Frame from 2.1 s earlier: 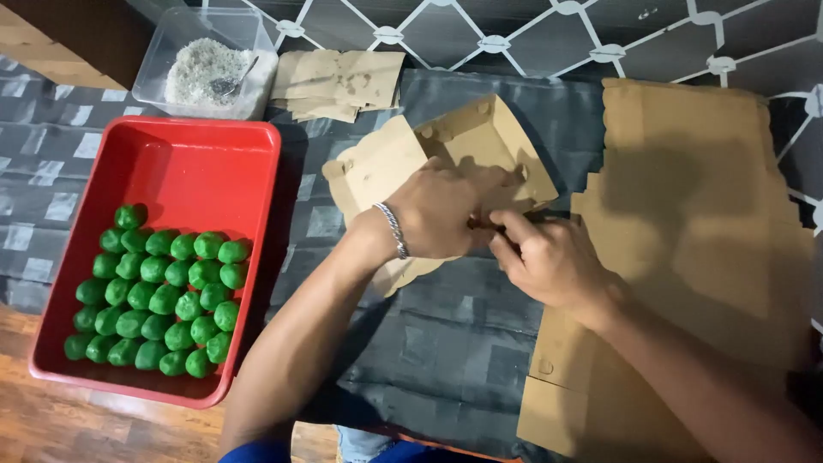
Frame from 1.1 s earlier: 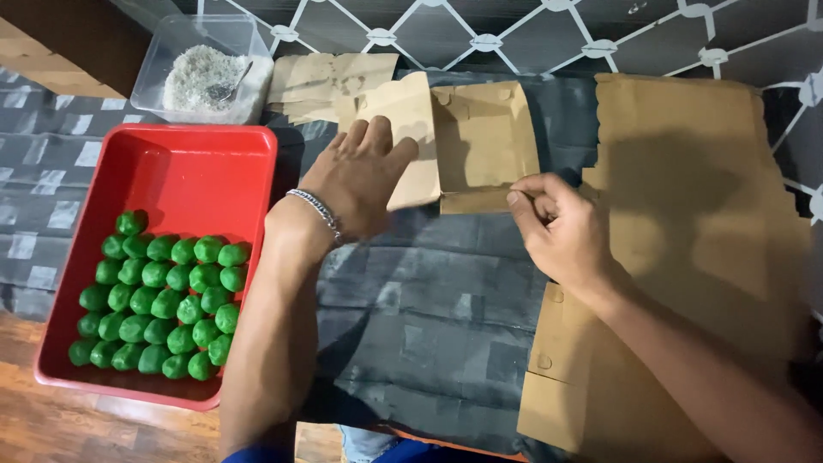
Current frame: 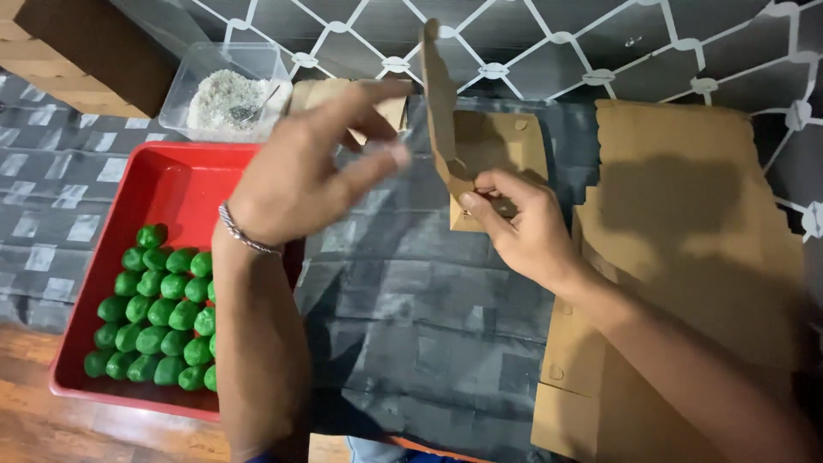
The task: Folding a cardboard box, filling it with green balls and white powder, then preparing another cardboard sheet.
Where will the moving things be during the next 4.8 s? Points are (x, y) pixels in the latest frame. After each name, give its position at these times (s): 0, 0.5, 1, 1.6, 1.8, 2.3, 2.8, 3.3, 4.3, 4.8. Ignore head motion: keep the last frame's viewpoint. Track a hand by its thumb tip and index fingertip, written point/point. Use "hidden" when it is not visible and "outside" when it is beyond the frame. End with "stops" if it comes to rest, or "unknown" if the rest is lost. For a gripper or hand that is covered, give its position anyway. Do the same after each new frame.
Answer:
folding cardboard box: (473, 148) (493, 151) (508, 158) (514, 157) (518, 156) (528, 161) stops
left hand: (405, 158)/(409, 88) (493, 164)/(499, 121) (494, 199)/(485, 152) (479, 192)/(484, 175) (496, 178)/(479, 175) (503, 170)/(489, 170) (507, 165)/(500, 163) (505, 159)/(504, 161) (510, 157)/(512, 158) (519, 154)/(509, 153)
right hand: (468, 198)/(473, 196) (496, 189)/(494, 168) (536, 152)/(535, 146) (528, 157)/(531, 148) (532, 154)/(532, 147) (529, 152)/(539, 141) (522, 154)/(527, 155) (526, 159)/(532, 158) (530, 156)/(534, 144) (528, 158)/(532, 145)

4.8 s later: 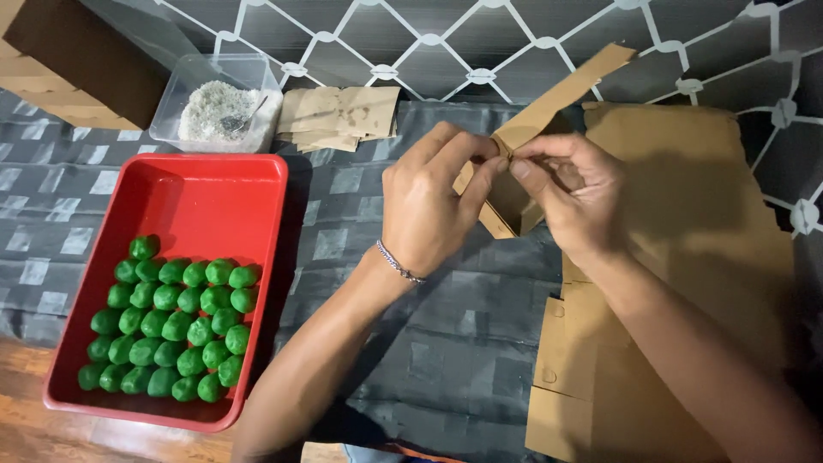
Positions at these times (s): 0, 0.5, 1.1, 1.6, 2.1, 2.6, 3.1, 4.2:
folding cardboard box: (514, 167) (515, 165) (525, 163) (524, 162) (517, 169) (518, 168) (527, 160) (499, 159)
left hand: (500, 158)/(491, 157) (500, 163)/(487, 154) (492, 160)/(491, 153) (491, 155)/(502, 126) (502, 170)/(511, 136) (497, 159)/(508, 134) (501, 171)/(507, 138) (463, 141)/(454, 116)
right hand: (512, 161)/(515, 149) (511, 158)/(515, 151) (495, 169)/(510, 155) (507, 161)/(502, 154) (517, 167)/(510, 152) (521, 163)/(514, 164) (504, 174)/(486, 162) (523, 158)/(556, 107)

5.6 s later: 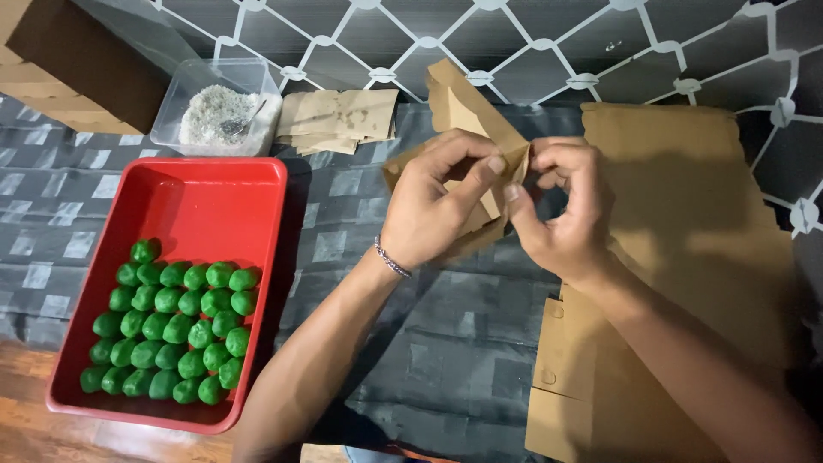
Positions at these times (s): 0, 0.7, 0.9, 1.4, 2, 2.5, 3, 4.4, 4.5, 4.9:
folding cardboard box: (469, 161) (465, 165) (465, 165) (462, 162) (451, 150) (449, 150) (447, 152) (451, 145) (454, 144) (460, 150)
left hand: (496, 160)/(505, 159) (488, 158)/(490, 150) (491, 160)/(494, 153) (492, 162)/(495, 157) (493, 165)/(495, 160) (489, 162)/(493, 157) (493, 161)/(498, 156) (515, 170)/(504, 159) (502, 160)/(500, 155) (500, 160)/(457, 121)
right hand: (513, 177)/(538, 159) (520, 159)/(529, 156) (521, 158)/(532, 155) (524, 159)/(535, 158) (516, 159)/(524, 160) (514, 162)/(517, 159) (519, 157)/(516, 151) (512, 160)/(531, 150) (507, 165)/(526, 150) (501, 174)/(507, 127)

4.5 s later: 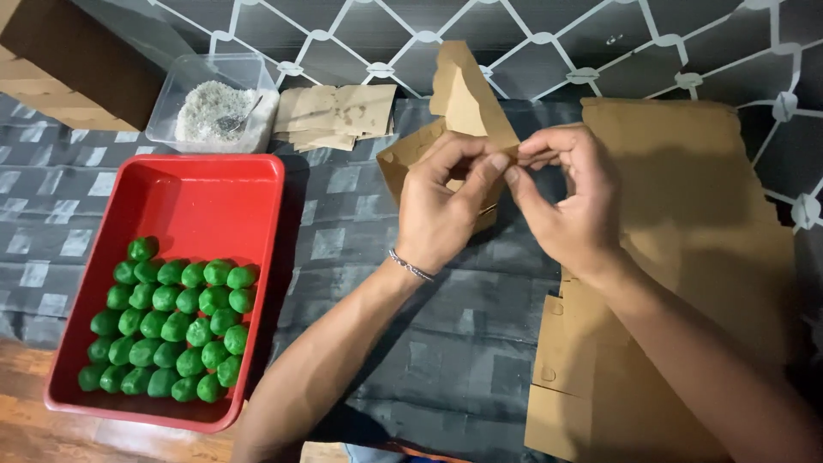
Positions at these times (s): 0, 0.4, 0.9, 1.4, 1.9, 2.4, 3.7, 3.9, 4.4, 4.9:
folding cardboard box: (453, 141) (458, 148) (467, 161) (473, 172) (476, 190) (462, 205) (461, 217) stops
stained paper liner: (345, 109) (345, 109) (345, 109) (345, 109) (345, 109) (345, 109) (438, 104) (467, 139) (463, 252) (493, 266)
left hand: (502, 158)/(500, 152) (499, 157)/(456, 118) (436, 116)/(417, 88) (404, 101)/(418, 79) (419, 108)/(425, 84) (377, 125)/(369, 109) (385, 107)/(369, 104) (423, 142)/(413, 110) (431, 213)/(442, 179) (468, 278)/(502, 268)
right hand: (507, 162)/(526, 147) (501, 172)/(507, 124) (493, 181)/(511, 150) (548, 154)/(560, 133) (554, 133)/(561, 94) (511, 164)/(540, 103) (499, 177)/(521, 101) (516, 168)/(515, 137) (490, 234)/(481, 220) (510, 223)/(515, 233)

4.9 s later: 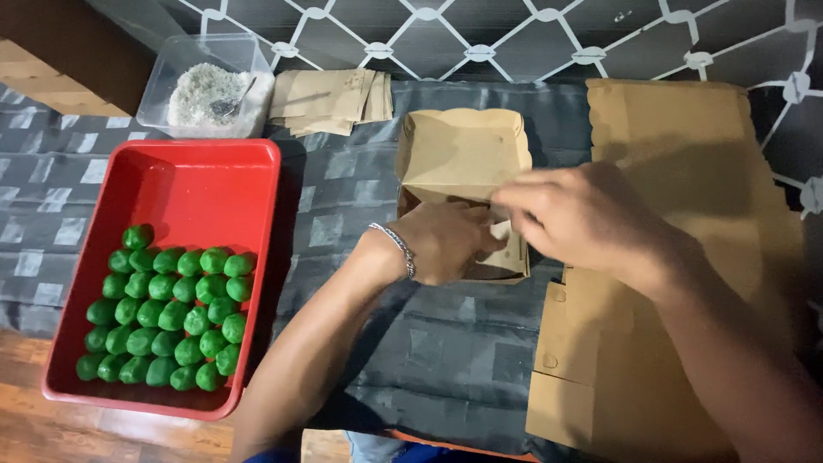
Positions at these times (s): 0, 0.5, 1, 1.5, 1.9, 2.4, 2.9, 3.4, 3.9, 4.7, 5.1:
folding cardboard box: (463, 190) (472, 190) (478, 194) (463, 212) (453, 223) (456, 225) (456, 222) (456, 222) (452, 221) (444, 221) (444, 224)
stained paper liner: (499, 251) (481, 239) (474, 239) (437, 274) stops
green ball: (138, 237) (138, 237) (138, 237) (138, 237) (154, 222) (174, 203) (194, 185) (421, 247) (418, 255) (395, 247) (381, 250)
left hand: (472, 264)/(506, 254) (443, 224)/(438, 234) (464, 203)/(454, 143) (443, 188)/(444, 152) (200, 221)/(203, 196) (169, 225)/(136, 244) (208, 187)/(207, 180) (412, 236)/(425, 200) (381, 275)/(378, 278) (384, 267)/(382, 257) (343, 257)/(346, 255)
right hand: (516, 207)/(521, 217) (519, 259)/(554, 277) (534, 256)/(538, 279) (483, 282)/(521, 295) (501, 312)/(530, 309) (499, 321)/(525, 317) (459, 311)/(458, 307) (428, 253)/(408, 214) (423, 254)/(429, 247) (425, 256)/(430, 260) (422, 281)/(419, 273)

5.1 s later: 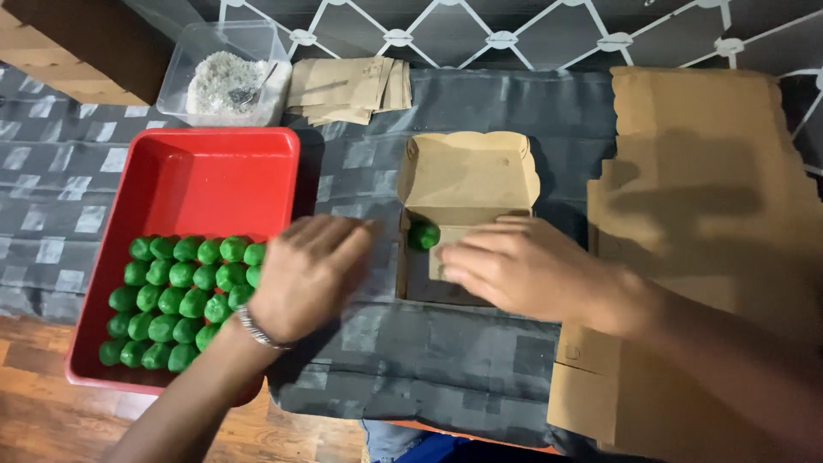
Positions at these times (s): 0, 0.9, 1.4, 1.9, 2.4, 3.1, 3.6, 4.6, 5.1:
folding cardboard box: (468, 213) (462, 215) (464, 214) (464, 209) (465, 208) (438, 215) stops
green ball: (256, 255) (252, 254) (250, 251) (411, 249) (463, 237) hidden hidden (427, 239) (427, 239)
green ball: (234, 248) (234, 248) (234, 248) (234, 248) (234, 248) (234, 248) (234, 248) (231, 237) (231, 217)
left hand: (365, 247)/(367, 246) (248, 265)/(261, 246) (264, 260)/(254, 247) (429, 267)/(409, 211) (403, 274)/(409, 214) (370, 293)/(410, 222) (362, 285)/(407, 217) (226, 258)/(224, 229) (246, 229)/(230, 218)
right hand: (446, 272)/(441, 263) (488, 296)/(482, 301) (481, 299)/(481, 299) (438, 270)/(440, 235) (466, 245)/(453, 221) (439, 247)/(421, 232) (446, 242)/(424, 229) (514, 301)/(483, 322) (453, 321)/(471, 302)

